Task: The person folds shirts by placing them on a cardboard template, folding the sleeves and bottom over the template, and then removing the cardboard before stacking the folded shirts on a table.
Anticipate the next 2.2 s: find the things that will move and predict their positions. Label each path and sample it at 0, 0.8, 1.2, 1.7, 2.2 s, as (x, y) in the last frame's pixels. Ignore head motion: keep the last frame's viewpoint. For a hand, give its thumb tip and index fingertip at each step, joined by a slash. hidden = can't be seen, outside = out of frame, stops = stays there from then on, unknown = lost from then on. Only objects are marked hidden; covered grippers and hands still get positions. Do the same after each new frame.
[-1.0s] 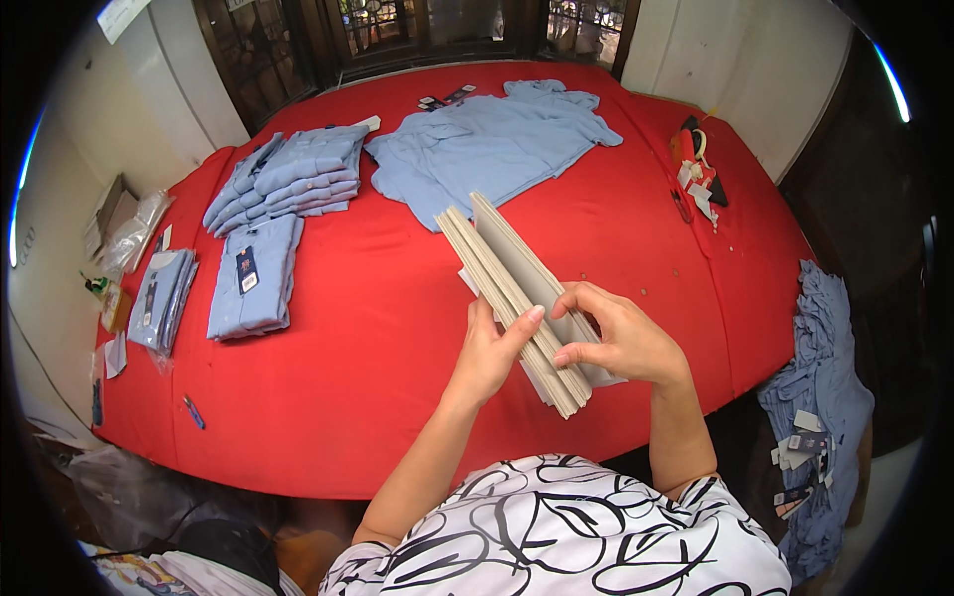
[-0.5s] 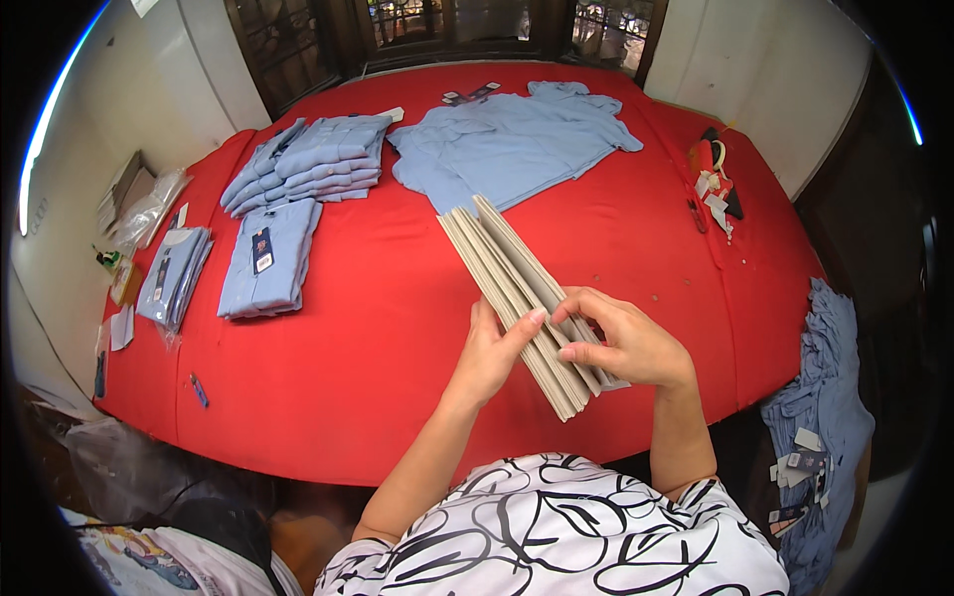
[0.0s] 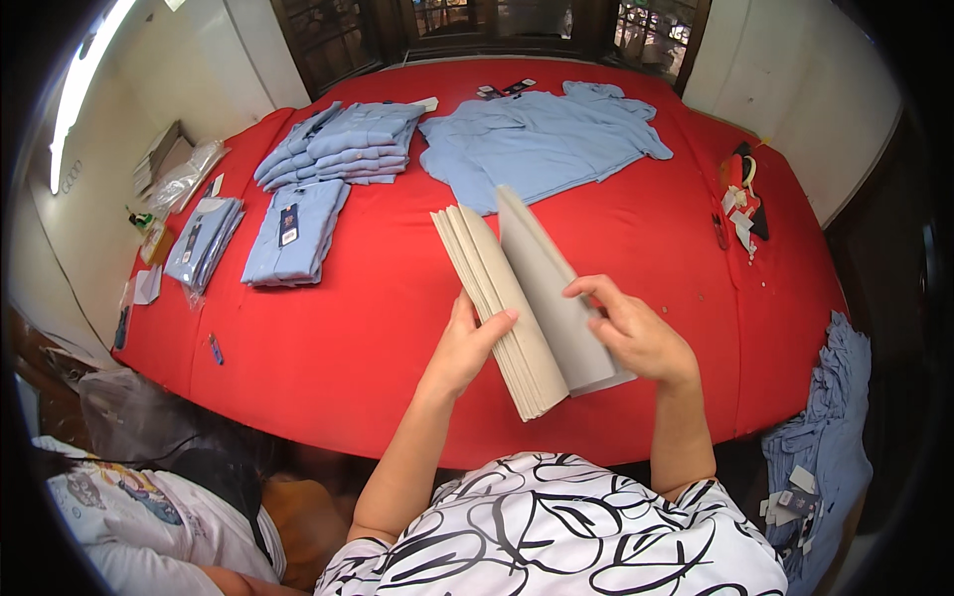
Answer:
thick stack of beige cardboard sheets: (498, 310) (500, 313) (530, 295) (525, 296) (541, 294)
thin stack of white cardboard sheets: (559, 295) (651, 324) stops
left hand: (509, 309)/(490, 281) (488, 304)/(478, 284) (545, 287)/(525, 271) (535, 286)/(521, 267) (539, 278)/(529, 264)
right hand: (598, 321)/(574, 300) (638, 326)/(635, 298) (541, 327)/(541, 268) (554, 318)/(539, 268) (552, 324)/(552, 285)

